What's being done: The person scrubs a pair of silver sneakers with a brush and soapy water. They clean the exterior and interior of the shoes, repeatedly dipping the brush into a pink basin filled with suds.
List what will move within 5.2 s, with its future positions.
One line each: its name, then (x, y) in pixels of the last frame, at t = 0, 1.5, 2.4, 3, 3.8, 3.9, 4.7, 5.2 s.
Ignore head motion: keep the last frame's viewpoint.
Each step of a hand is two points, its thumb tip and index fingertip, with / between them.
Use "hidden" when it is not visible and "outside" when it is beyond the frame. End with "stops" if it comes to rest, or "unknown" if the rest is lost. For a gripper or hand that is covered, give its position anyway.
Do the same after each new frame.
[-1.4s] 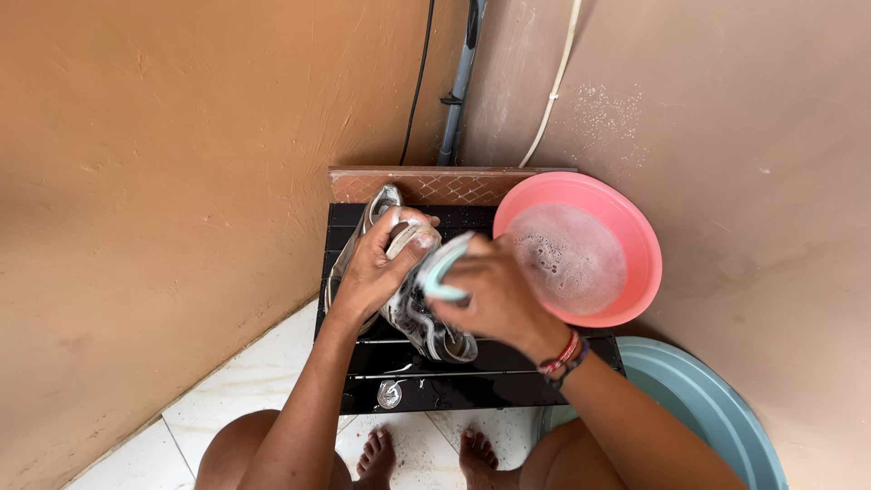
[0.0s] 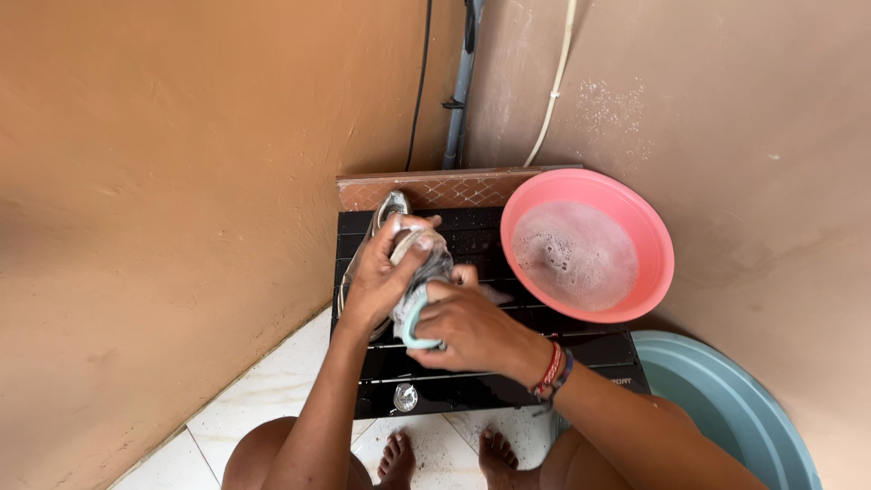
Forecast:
soapy grey and black sneaker: (425, 279) (437, 307) (425, 264) (423, 255) (439, 294) (443, 294) (422, 281) (438, 343)
light blue scrub brush: (416, 318) (445, 270) (427, 290) (416, 285) (458, 269) (478, 262) (500, 270) (502, 277)
left hand: (428, 242)/(432, 226) (416, 231)/(418, 223) (417, 231)/(426, 217) (417, 222)/(429, 213) (430, 230)/(425, 212) (437, 234)/(423, 206) (395, 294)/(361, 283) (420, 403)/(393, 387)
right hand: (411, 349)/(430, 346) (428, 289)/(432, 287) (414, 320)/(427, 317) (403, 314)/(417, 313) (449, 288)/(463, 293) (466, 271)/(474, 277) (490, 271)/(509, 279) (488, 277)/(530, 278)

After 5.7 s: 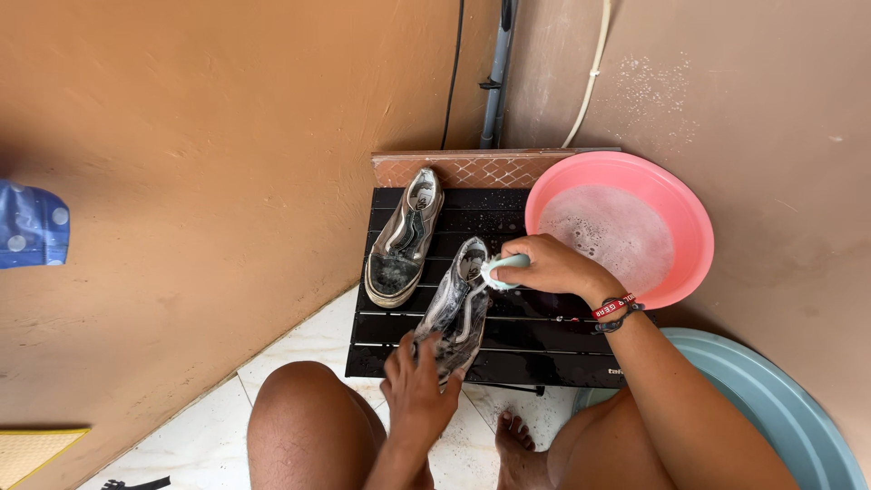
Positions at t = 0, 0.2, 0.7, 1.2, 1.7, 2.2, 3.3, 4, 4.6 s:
light blue scrub brush: (502, 271) (492, 290) (486, 290) (502, 306) (510, 306) (516, 308) (499, 314) (476, 310) (486, 327)
left hand: (458, 374)/(440, 338) (452, 335)/(459, 315) (446, 295)/(454, 270) (440, 295)/(446, 274) (448, 291)/(450, 287) (441, 276)/(450, 277) (462, 298)/(436, 306) (415, 320)/(416, 295) (416, 321)/(417, 280)
right hand: (496, 276)/(517, 277) (482, 300)/(500, 296) (484, 297)/(484, 278) (485, 302)/(487, 292) (489, 305)/(491, 293) (494, 310)/(503, 296) (482, 286)/(492, 275) (455, 286)/(450, 257) (462, 304)/(465, 294)

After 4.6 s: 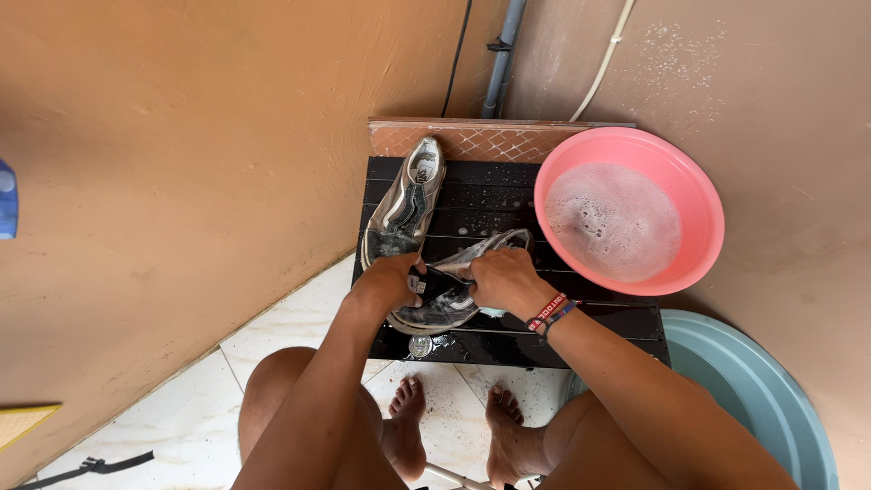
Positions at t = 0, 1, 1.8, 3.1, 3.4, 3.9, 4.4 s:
soapy grey and black sneaker: (450, 286) (450, 287) (447, 289) (468, 272) stops
light blue scrub brush: (491, 309) (470, 248) (453, 245) (414, 291) (413, 306) (403, 295) (399, 330)
left hand: (418, 301)/(418, 258) (478, 322)/(439, 281) (397, 265)/(395, 272) (399, 292)/(399, 291) (400, 295)/(400, 294) (396, 293)/(396, 292) (391, 297)/(399, 295)
right hand: (467, 286)/(469, 274) (456, 242)/(463, 230) (439, 250)/(461, 247) (407, 308)/(413, 291) (408, 324)/(413, 310) (398, 311)/(408, 295) (385, 347)/(392, 327)

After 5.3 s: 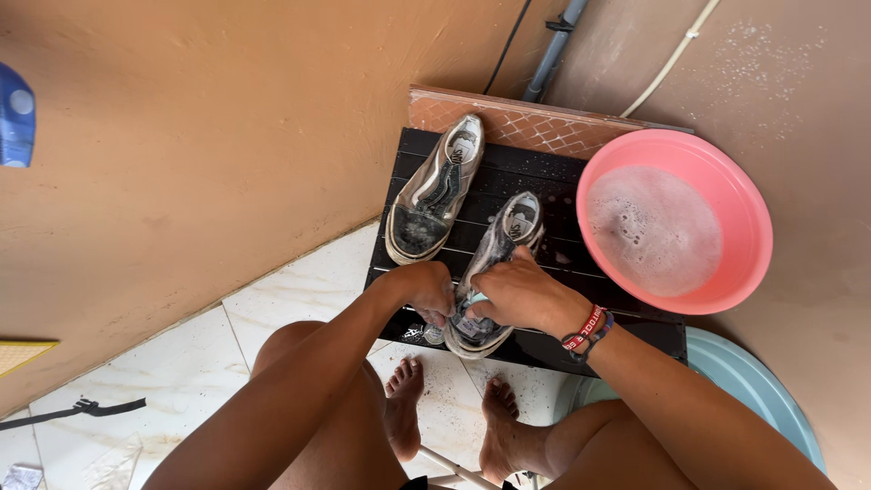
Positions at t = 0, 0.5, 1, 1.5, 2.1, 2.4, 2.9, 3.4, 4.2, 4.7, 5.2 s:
light blue scrub brush: (475, 299) (464, 340) (462, 322) (471, 319) (477, 306) (480, 306) (473, 332) (489, 302) (468, 323) (478, 298) (486, 314)
right hand: (470, 312)/(477, 293) (456, 353)/(457, 339) (458, 344)/(453, 329) (467, 341)/(468, 330) (471, 325)/(471, 316) (474, 326)/(476, 307) (465, 363)/(466, 344) (485, 329)/(490, 311) (461, 346)/(461, 332) (468, 317)/(475, 308) (482, 341)/(485, 325)

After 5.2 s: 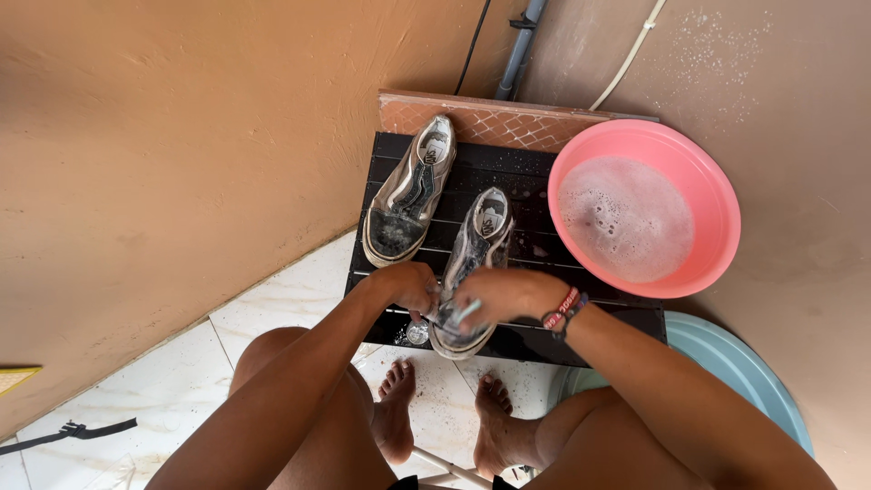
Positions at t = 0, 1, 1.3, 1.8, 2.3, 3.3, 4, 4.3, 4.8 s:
light blue scrub brush: (464, 312) (519, 244) (525, 244) (522, 241) (517, 245) (481, 279) (461, 274) (463, 250) (466, 247)
left hand: (431, 315)/(433, 310) (460, 262)/(471, 264) (468, 257)/(469, 247) (464, 234)/(463, 212) (461, 229)/(460, 213) (467, 239)/(475, 236) (466, 235)/(467, 243) (465, 234)/(475, 241) (456, 234)/(465, 243)
right hand: (460, 338)/(464, 322) (507, 251)/(530, 250) (513, 250)/(538, 249) (514, 247)/(537, 247) (509, 254)/(533, 251) (479, 294)/(491, 283) (456, 291)/(469, 298) (452, 263)/(484, 270) (454, 265)/(466, 270)

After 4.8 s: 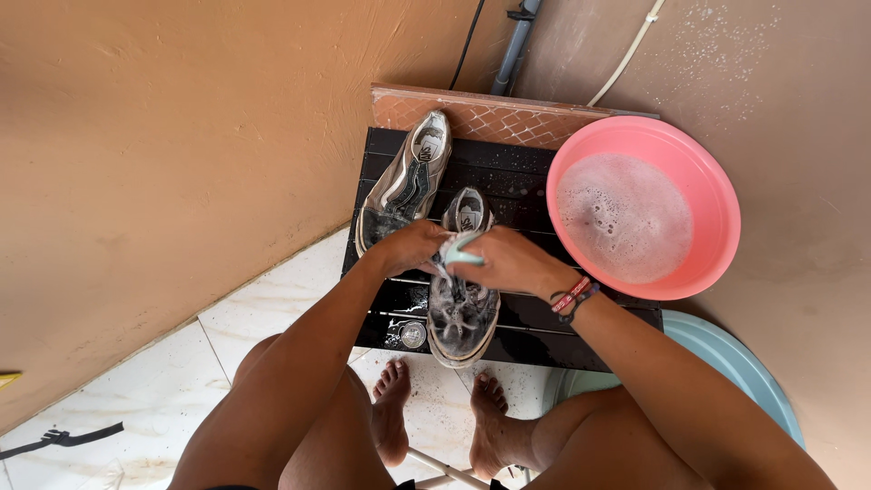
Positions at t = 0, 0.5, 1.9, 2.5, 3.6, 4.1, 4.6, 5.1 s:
light blue scrub brush: (461, 250) (454, 265) (449, 295) (459, 255) (460, 279) (462, 284) (482, 253) (494, 270)
left hand: (451, 235)/(460, 244) (456, 242)/(462, 250) (449, 253)/(455, 252) (450, 235)/(454, 238) (451, 240)/(459, 231) (449, 239)/(457, 234) (455, 239)/(461, 227) (460, 257)/(464, 240)
right hand: (449, 270)/(462, 274) (439, 282)/(465, 299) (439, 313)/(459, 317) (438, 274)/(469, 283) (452, 298)/(475, 296) (452, 310)/(478, 301) (466, 265)/(496, 272) (492, 279)/(502, 288)

